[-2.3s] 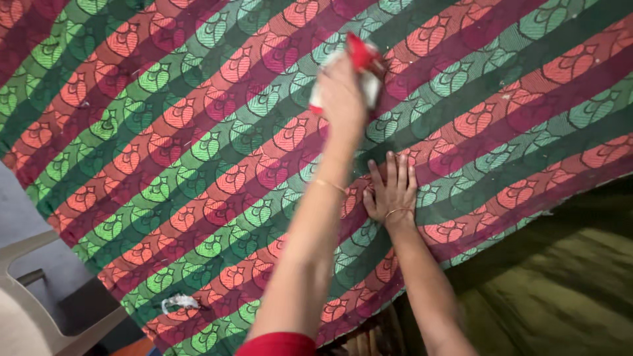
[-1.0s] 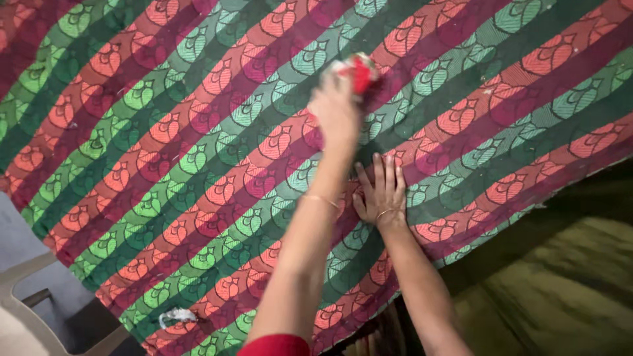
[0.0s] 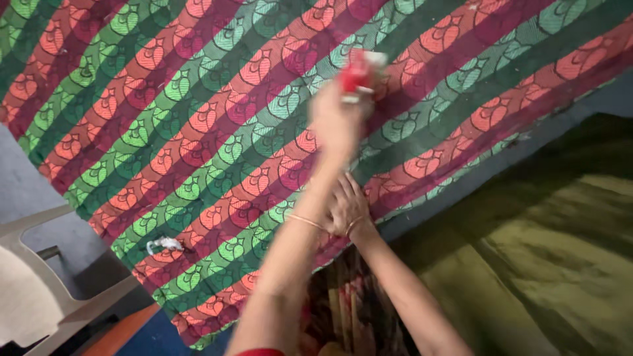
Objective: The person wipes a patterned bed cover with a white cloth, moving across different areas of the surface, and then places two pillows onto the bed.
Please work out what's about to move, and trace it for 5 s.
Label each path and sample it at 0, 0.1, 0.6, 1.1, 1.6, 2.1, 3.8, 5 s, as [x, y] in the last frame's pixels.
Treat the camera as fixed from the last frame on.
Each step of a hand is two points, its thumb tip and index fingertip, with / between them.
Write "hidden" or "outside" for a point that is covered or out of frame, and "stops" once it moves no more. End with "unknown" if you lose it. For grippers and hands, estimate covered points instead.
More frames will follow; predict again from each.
red and white cloth: [358, 77] [304, 76] [344, 65] [326, 91] [390, 159] [488, 82] [343, 227] [419, 56]
left hand: [362, 104]/[351, 84] [314, 91]/[306, 74] [354, 88]/[346, 74] [332, 111]/[321, 91] [326, 154]/[326, 141] [319, 154]/[314, 127] stops
right hand: [315, 203]/[313, 176] [316, 208]/[314, 177] [316, 210]/[315, 181] [322, 209]/[323, 183] [385, 160]/[414, 139] [425, 129]/[423, 104] [351, 233]/[339, 223] [403, 72]/[398, 57]

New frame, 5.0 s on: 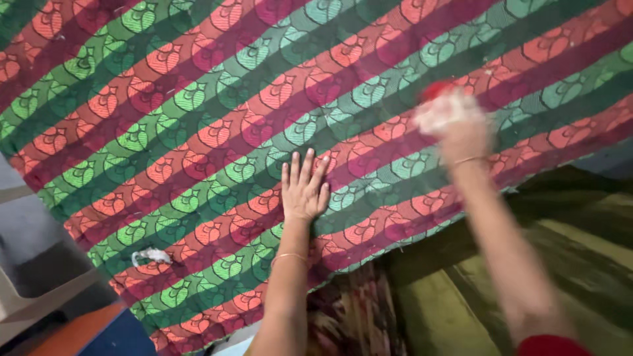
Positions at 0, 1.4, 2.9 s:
red and white cloth: [443, 109] [336, 95] outside
left hand: [327, 183]/[326, 156] [313, 106]/[297, 84] [313, 108]/[299, 85]
right hand: [426, 120]/[423, 105] [356, 109]/[352, 104] outside

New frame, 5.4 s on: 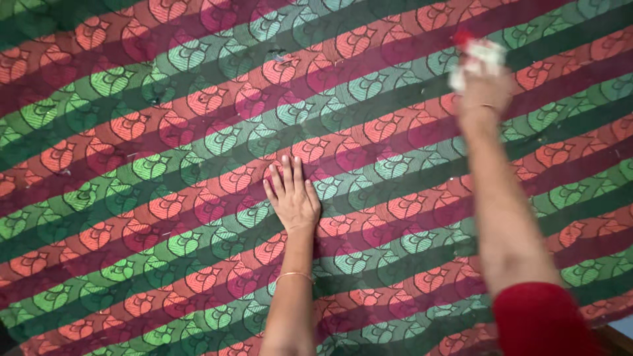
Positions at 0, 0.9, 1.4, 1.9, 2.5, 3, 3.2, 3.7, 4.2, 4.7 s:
red and white cloth: [477, 63] [423, 147] [418, 141] [554, 182] [578, 236] [450, 330] [456, 339] [454, 344] outside outside
left hand: [307, 180]/[295, 157] [306, 180]/[293, 157] [307, 178]/[293, 155] [397, 214]/[385, 191] [385, 277]/[369, 255] [382, 275]/[366, 256] [381, 274]/[367, 256] [384, 278]/[372, 260] [386, 297]/[375, 277] [375, 323]/[363, 302]
right hand: [455, 75]/[463, 58] [417, 166]/[415, 150] [400, 165]/[394, 143] [530, 189]/[535, 183] [542, 235]/[533, 227] [460, 339]/[454, 329] [473, 339]/[460, 329] [466, 349]/[451, 333] outside outside

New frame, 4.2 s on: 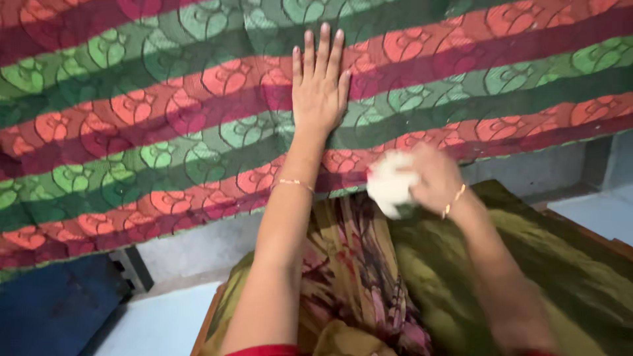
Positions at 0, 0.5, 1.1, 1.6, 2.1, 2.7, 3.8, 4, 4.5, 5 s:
red and white cloth: [393, 183] [442, 175] [456, 171] [491, 192] [389, 98] [407, 109] [476, 136] [628, 184] [463, 46] [513, 39]
left hand: [348, 73]/[338, 34] [329, 98]/[316, 60] [299, 143]/[291, 114] [300, 142]/[291, 113] [351, 100]/[338, 76] [376, 95]/[361, 61] [373, 96]/[359, 63] [374, 93]/[360, 61] [421, 35]/[409, 4] [411, 34]/outside
right hand: [409, 185]/[393, 174] [429, 183]/[426, 170] [440, 176]/[450, 168] [480, 201]/[493, 183] [375, 124]/[370, 110] [414, 126]/[414, 115] [480, 150]/[476, 143] [583, 151]/[587, 146] [451, 68]/[451, 48] [515, 68]/[517, 44]

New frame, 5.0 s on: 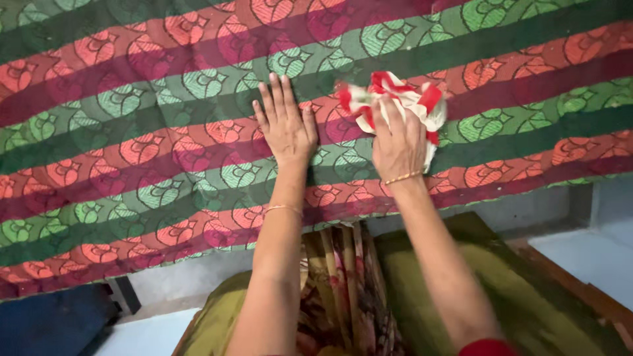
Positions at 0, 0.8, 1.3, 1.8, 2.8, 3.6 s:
red and white cloth: [398, 109] [346, 72] [359, 83] [352, 94] [382, 138] [454, 120]
left hand: [306, 106]/[282, 78] [305, 110]/[283, 82] [307, 108]/[286, 80] [308, 108]/[287, 80] [345, 144]/[319, 118] [359, 151]/[329, 127]
right hand: [403, 134]/[401, 113] [334, 108]/[328, 91] [351, 110]/[337, 98] [345, 126]/[328, 105] [382, 161]/[372, 144] [469, 136]/[458, 117]

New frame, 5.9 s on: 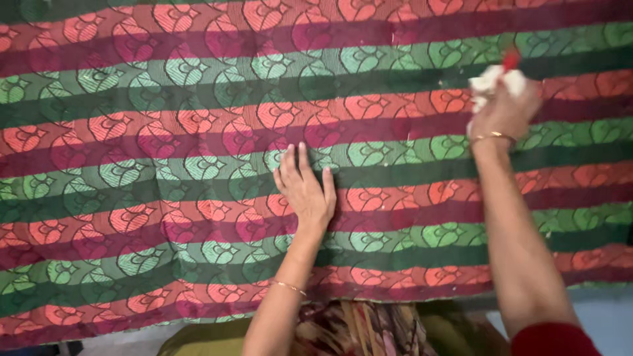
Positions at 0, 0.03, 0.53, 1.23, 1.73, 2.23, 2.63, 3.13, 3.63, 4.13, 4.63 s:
red and white cloth: [500, 85] [508, 81] [474, 74] [495, 47] outside outside [422, 4] outside outside outside outside
left hand: [327, 166]/[300, 142] [327, 162]/[300, 139] [330, 97]/[302, 73] [327, 98]/[302, 74] [329, 99]/[302, 75] [327, 100]/[302, 77] [332, 78]/[310, 60] outside outside stops
right hand: [480, 83]/[483, 73] [498, 73]/[499, 64] [468, 91]/[472, 96] [465, 79]/[474, 64] outside outside [403, 39]/[401, 27] outside outside outside outside

